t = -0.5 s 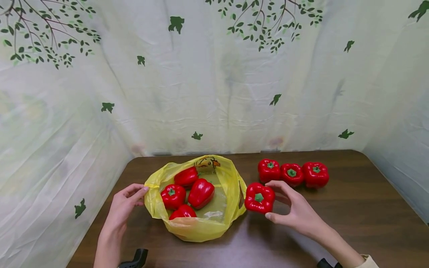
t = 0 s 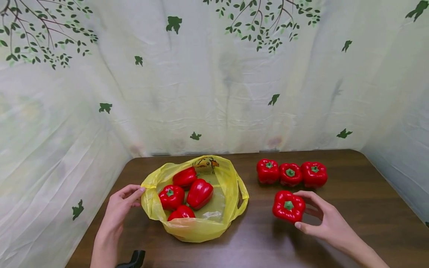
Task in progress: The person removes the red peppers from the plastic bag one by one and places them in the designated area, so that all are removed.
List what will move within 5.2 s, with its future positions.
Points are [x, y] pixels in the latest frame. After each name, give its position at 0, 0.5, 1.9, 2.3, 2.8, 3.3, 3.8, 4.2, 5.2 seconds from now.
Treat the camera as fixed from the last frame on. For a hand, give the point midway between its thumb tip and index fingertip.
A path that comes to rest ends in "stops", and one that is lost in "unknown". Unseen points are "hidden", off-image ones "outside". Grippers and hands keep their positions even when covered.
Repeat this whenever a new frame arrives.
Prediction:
red bell pepper: [289, 206] [322, 209] [344, 180] [340, 176] stops
right hand: [287, 208] [320, 209] [347, 183] [341, 179] [340, 178] [344, 175] [322, 170] [297, 172] [229, 181]

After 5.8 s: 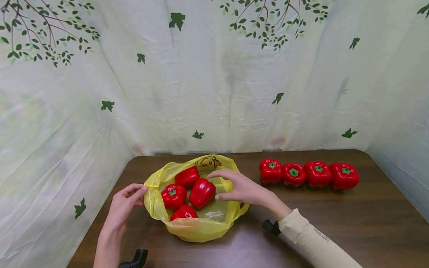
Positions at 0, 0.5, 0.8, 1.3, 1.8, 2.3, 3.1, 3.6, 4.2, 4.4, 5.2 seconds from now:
red bell pepper: [202, 193] [202, 193] [202, 196] [203, 197] [207, 195] [215, 195] [237, 192] [257, 192] [268, 195] [269, 196] [273, 191]
right hand: [206, 188] [196, 190] [198, 192] [203, 195] [203, 194] [210, 192] [228, 192] [247, 192] [262, 192] [264, 193] [269, 189]

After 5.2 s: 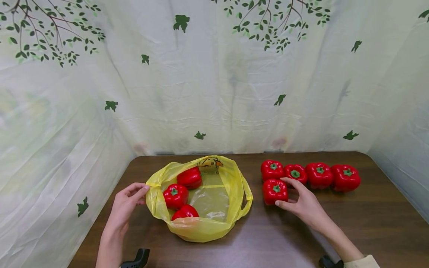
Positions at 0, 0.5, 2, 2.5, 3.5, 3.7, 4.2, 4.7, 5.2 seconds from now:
red bell pepper: [190, 178] [190, 178] [190, 178] [190, 178] [189, 179] [189, 180] [192, 179] [194, 180] [198, 181]
right hand: [271, 190] [274, 187] [205, 183] [190, 179] [186, 177] [188, 179] [190, 180] [192, 181] [194, 182]

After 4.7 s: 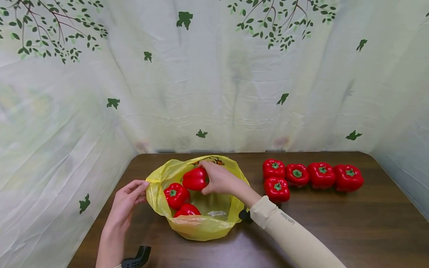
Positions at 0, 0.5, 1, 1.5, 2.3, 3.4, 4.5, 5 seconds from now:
red bell pepper: [196, 179] [200, 180] [205, 186] [221, 189] [253, 186] [299, 194] [305, 196] [303, 194]
right hand: [193, 179] [196, 181] [201, 186] [213, 189] [247, 187] [294, 193] [302, 193] [301, 192]

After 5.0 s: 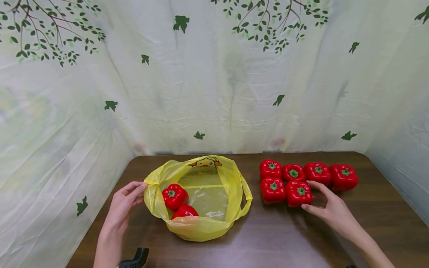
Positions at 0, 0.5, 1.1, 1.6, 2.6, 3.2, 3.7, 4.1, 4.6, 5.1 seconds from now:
red bell pepper: [185, 215] [185, 215] [185, 215] [185, 215] [185, 215] [183, 216] [183, 215] [182, 216] [185, 215] [197, 212]
right hand: [297, 192] [297, 189] [259, 192] [227, 195] [187, 200] [180, 212] [181, 213] [183, 212] [185, 210] [193, 207]

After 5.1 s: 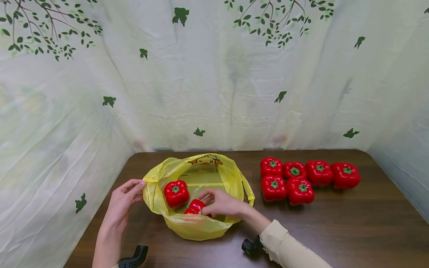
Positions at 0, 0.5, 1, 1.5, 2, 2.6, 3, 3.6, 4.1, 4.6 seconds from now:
red bell pepper: [196, 211] [203, 203] [209, 201] [184, 234] [184, 234] [182, 234] [183, 230] [194, 214] [203, 207] [201, 207]
right hand: [193, 206] [201, 193] [206, 194] [213, 195] [194, 207] [172, 229] [175, 226] [188, 209] [196, 198] [196, 203]

